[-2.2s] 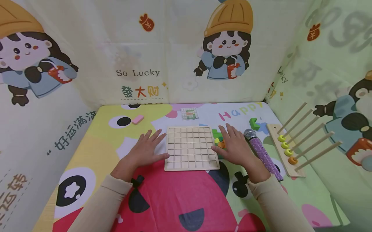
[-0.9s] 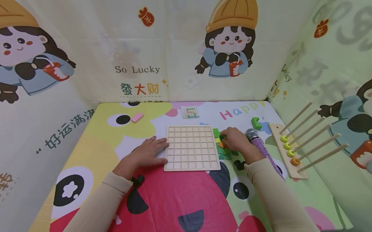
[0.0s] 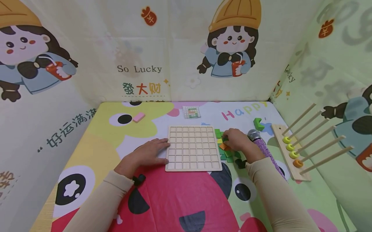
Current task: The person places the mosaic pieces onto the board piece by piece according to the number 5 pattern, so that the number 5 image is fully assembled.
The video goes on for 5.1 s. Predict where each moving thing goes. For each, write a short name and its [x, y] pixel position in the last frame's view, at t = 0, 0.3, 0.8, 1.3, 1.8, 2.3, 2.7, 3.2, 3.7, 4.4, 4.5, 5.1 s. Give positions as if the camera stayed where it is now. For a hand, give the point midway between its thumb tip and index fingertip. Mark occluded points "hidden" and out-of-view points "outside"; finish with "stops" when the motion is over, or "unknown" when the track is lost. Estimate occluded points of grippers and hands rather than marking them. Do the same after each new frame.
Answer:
dark green mosaic piece: [225, 139] [225, 138] [225, 138] [218, 138] [204, 137] [192, 134] [186, 134] stops
right hand: [224, 142] [225, 142] [224, 141] [217, 138] [205, 135] [193, 132] [187, 132] [185, 133] [184, 134] [203, 134] [207, 135] [231, 136]

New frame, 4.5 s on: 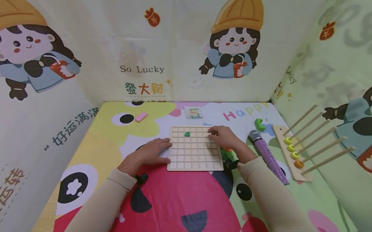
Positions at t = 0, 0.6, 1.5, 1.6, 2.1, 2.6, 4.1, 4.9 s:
orange mosaic piece: [234, 146] [234, 146] [233, 144] [232, 144] [232, 144] [227, 142] [190, 138] [186, 139]
right hand: [208, 135] [233, 136] [235, 147] [236, 146] [234, 144] [228, 141] [191, 137] [187, 139]

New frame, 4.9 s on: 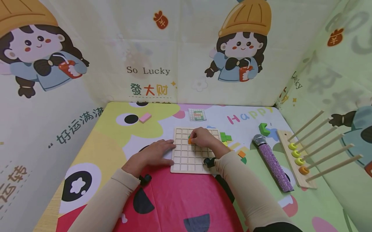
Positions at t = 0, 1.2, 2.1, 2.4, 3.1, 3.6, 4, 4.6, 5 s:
orange mosaic piece: hidden hidden hidden hidden [229, 148] [228, 146] [225, 143] [211, 142] [201, 143]
right hand: [191, 141] [195, 141] [222, 142] [228, 145] [230, 151] [230, 148] [227, 143] [213, 142] [202, 144]

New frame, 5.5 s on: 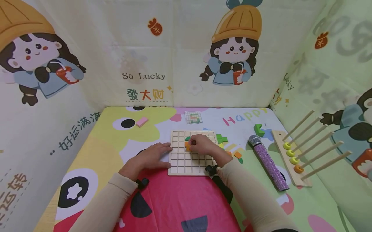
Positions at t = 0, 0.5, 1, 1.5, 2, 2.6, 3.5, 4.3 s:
right hand: [189, 148] [187, 149] [187, 150] [189, 150] [200, 149] [221, 147] [230, 154] [231, 156]

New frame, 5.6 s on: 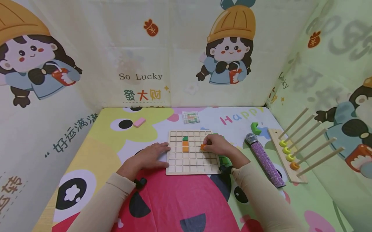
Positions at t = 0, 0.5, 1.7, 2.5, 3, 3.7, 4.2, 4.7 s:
orange mosaic piece: [203, 148] [193, 148] stops
orange mosaic piece: [235, 153] [235, 153] [235, 153] hidden hidden [235, 153] [234, 152] [227, 147]
right hand: [204, 148] [195, 148] [191, 150] [209, 149] [224, 150] [235, 155] [236, 154] [228, 148]

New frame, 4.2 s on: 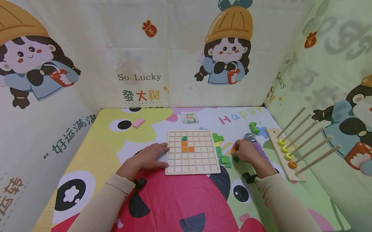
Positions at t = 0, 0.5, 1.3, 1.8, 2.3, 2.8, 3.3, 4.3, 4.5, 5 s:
orange mosaic piece: [233, 151] [225, 147] [203, 148] [197, 148] stops
right hand: [234, 154] [227, 148] [204, 147] [198, 149] [197, 149] [197, 149] [204, 144] [215, 135] stops

